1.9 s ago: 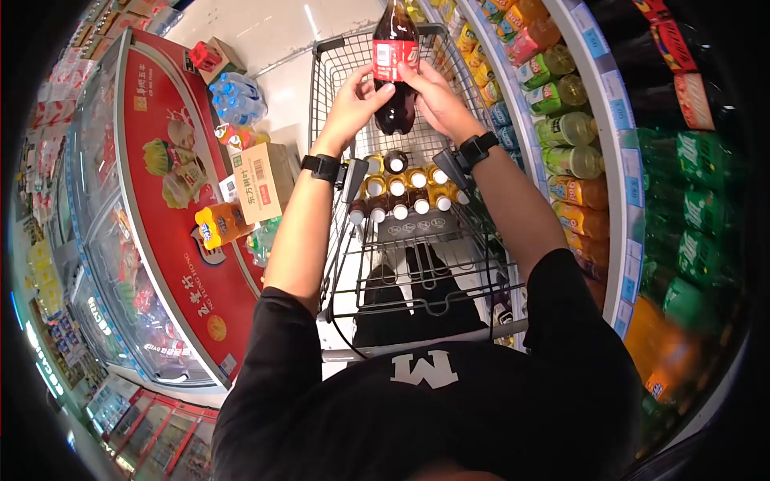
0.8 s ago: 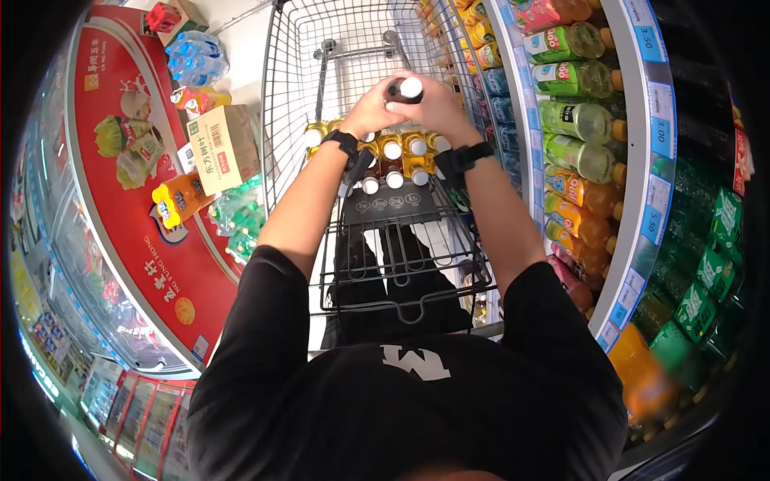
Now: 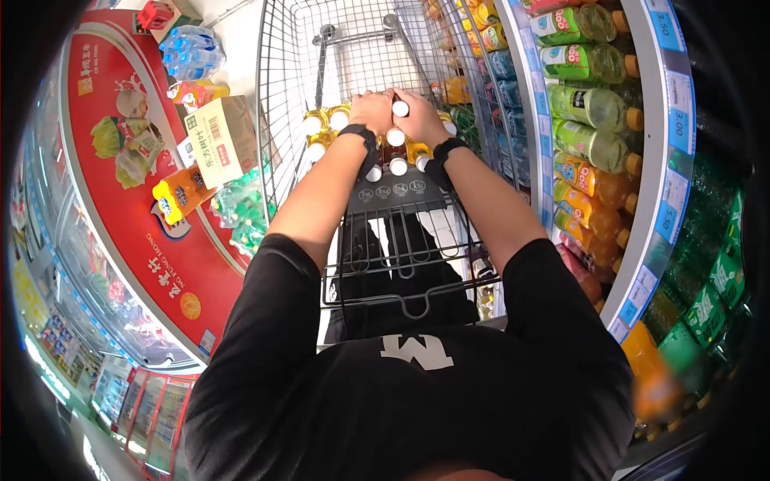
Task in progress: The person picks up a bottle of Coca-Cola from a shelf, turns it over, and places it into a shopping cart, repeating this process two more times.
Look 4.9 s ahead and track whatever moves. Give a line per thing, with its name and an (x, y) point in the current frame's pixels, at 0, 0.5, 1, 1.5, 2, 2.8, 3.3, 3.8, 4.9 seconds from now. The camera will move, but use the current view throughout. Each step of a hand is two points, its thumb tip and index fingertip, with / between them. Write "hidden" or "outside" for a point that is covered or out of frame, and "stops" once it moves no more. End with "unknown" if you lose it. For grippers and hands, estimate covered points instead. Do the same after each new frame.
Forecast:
left hand: (392, 121)/(388, 98) (391, 124)/(388, 98) (375, 115)/(367, 97) (313, 192)/(315, 180) (480, 449)/(488, 431) (468, 473)/(467, 464) (540, 472)/(535, 464) outside outside
right hand: (395, 114)/(396, 88) (393, 118)/(396, 97) (404, 121)/(416, 84) (464, 156)/(480, 107) (600, 434)/(640, 410) (530, 474)/(547, 469) outside outside outside

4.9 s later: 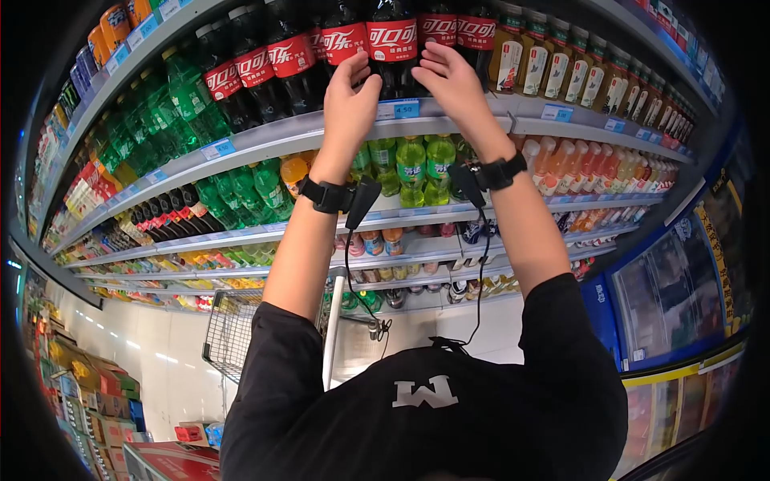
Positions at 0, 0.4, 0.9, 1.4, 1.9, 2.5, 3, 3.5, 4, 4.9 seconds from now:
Coca-Cola bottle with red label: (392, 43) (397, 39) (399, 51) (378, 86) (342, 199) (321, 224) (317, 230) (308, 235) (313, 228) (298, 220)
left hand: (379, 78)/(366, 56) (391, 70)/(372, 53) (401, 82)/(377, 56) (377, 120)/(352, 97) (344, 227)/(329, 213) (320, 249)/(312, 238) (325, 257)/(316, 238) (291, 253)/(320, 246) (316, 253)/(307, 237) (292, 246)/(294, 223)
right hand: (414, 70)/(427, 45) (402, 80)/(418, 54) (405, 85)/(422, 43) (387, 127)/(401, 86) (356, 234)/(366, 194) (339, 249)/(345, 216) (327, 258)/(342, 210) (320, 260)/(317, 243) (316, 257)/(324, 223) (326, 225)/(316, 203)

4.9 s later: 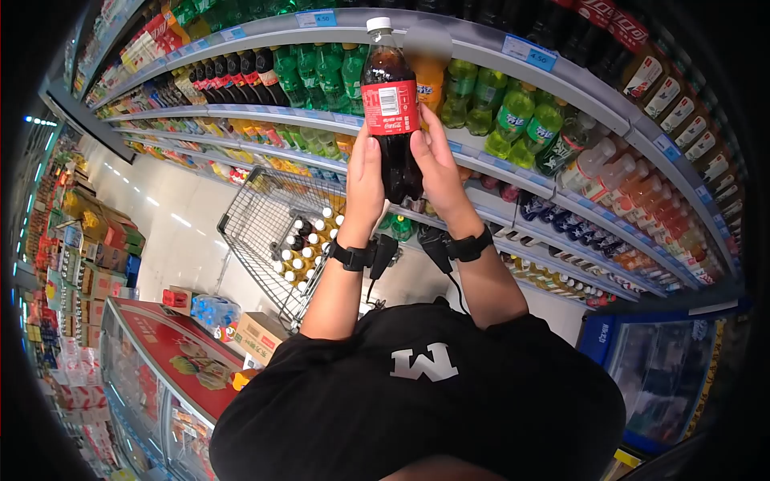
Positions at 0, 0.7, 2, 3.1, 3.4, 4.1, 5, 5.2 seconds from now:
Coca-Cola bottle with red label: (391, 113) (404, 123) (219, 202) (289, 195) (302, 204) (309, 214) stops
left hand: (372, 137)/(381, 116) (380, 140)/(383, 123) (246, 216)/(211, 191) (299, 199)/(285, 192) (306, 210)/(296, 206) (310, 220)/(303, 218) (250, 300)/(249, 298) (268, 332)/(271, 333)
right hand: (420, 131)/(413, 105) (417, 133)/(407, 106) (207, 194)/(191, 168) (285, 195)/(282, 190) (299, 207)/(295, 200) (307, 214)/(303, 209) (314, 203)/(311, 197) (353, 208)/(351, 205)

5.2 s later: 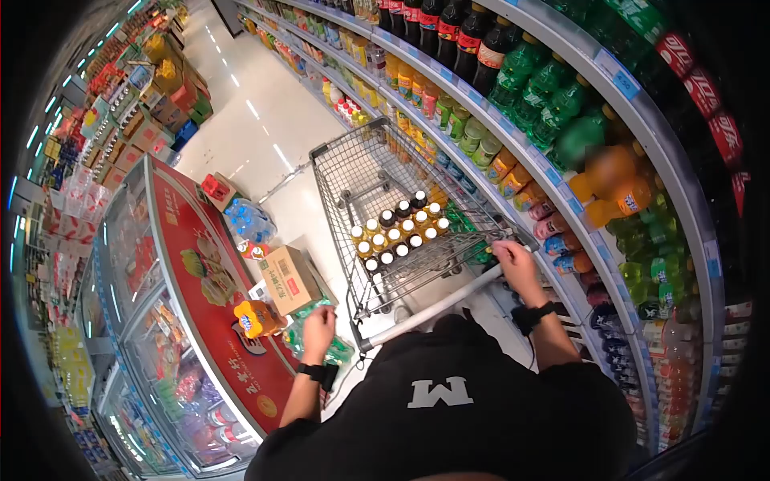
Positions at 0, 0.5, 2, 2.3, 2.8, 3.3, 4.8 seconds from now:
left hand: (331, 311)/(331, 311) (374, 359)/(368, 356) (377, 384)/(376, 381) (369, 341)/(369, 342) (460, 314)/(458, 313) (594, 272)/(591, 273) unknown
right hand: (499, 250)/(498, 244) (515, 356)/(514, 353) (519, 377)/(515, 382) (512, 378)/(510, 383) (517, 372)/(515, 371) (616, 326)/(619, 317) unknown

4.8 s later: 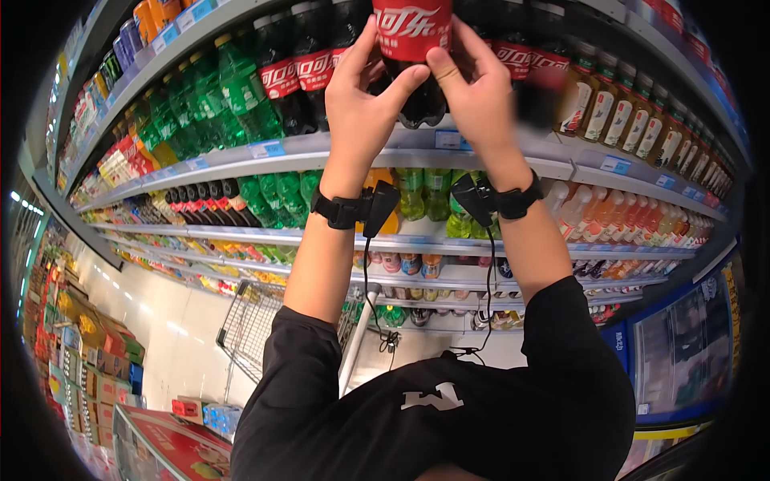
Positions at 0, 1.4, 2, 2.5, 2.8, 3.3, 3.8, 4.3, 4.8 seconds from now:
Coca-Cola bottle with red label: (414, 36) (267, 273) (266, 280) (253, 291) (248, 296) (247, 311) (249, 310) (249, 312) (249, 304)
left hand: (425, 72)/(378, 22) (283, 287)/(261, 284) (276, 293)/(259, 288) (259, 307)/(247, 300) (266, 313)/(242, 305) (252, 330)/(244, 316) (260, 326)/(243, 323) (259, 324)/(248, 319) (258, 322)/(250, 318)
right hand: (428, 50)/(443, 16) (280, 271)/(272, 273) (276, 282)/(267, 278) (268, 287)/(256, 283) (261, 301)/(251, 282) (260, 308)/(248, 291) (260, 311)/(248, 305) (262, 310)/(247, 303) (262, 307)/(247, 292)

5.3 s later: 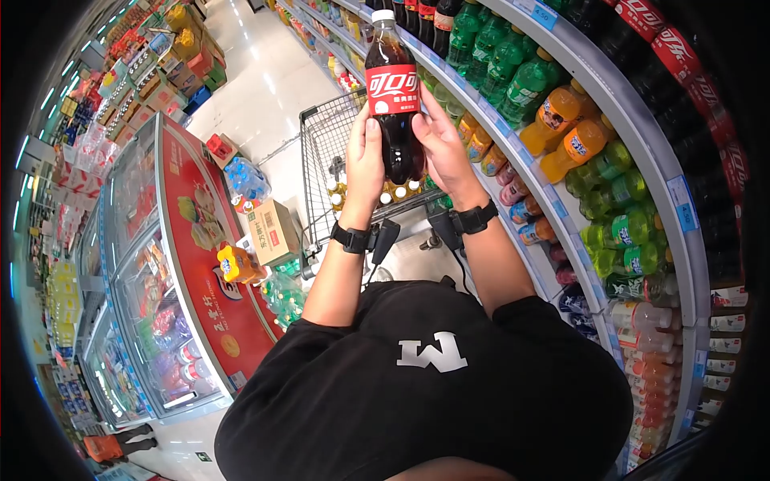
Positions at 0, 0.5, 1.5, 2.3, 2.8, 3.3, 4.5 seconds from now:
Coca-Cola bottle with red label: (393, 97) (400, 98) (400, 91) (386, 114) (367, 92) (346, 99) (379, 115)
left hand: (374, 119)/(382, 102) (383, 116)/(378, 99) (387, 107)/(379, 94) (372, 111)/(372, 103) (361, 126)/(349, 86) (347, 130)/(334, 89) (384, 127)/(377, 107)
right hand: (416, 114)/(415, 84) (414, 117)/(415, 84) (417, 105)/(403, 90) (397, 102)/(389, 94) (376, 122)/(392, 73) (355, 130)/(371, 77) (380, 125)/(376, 106)

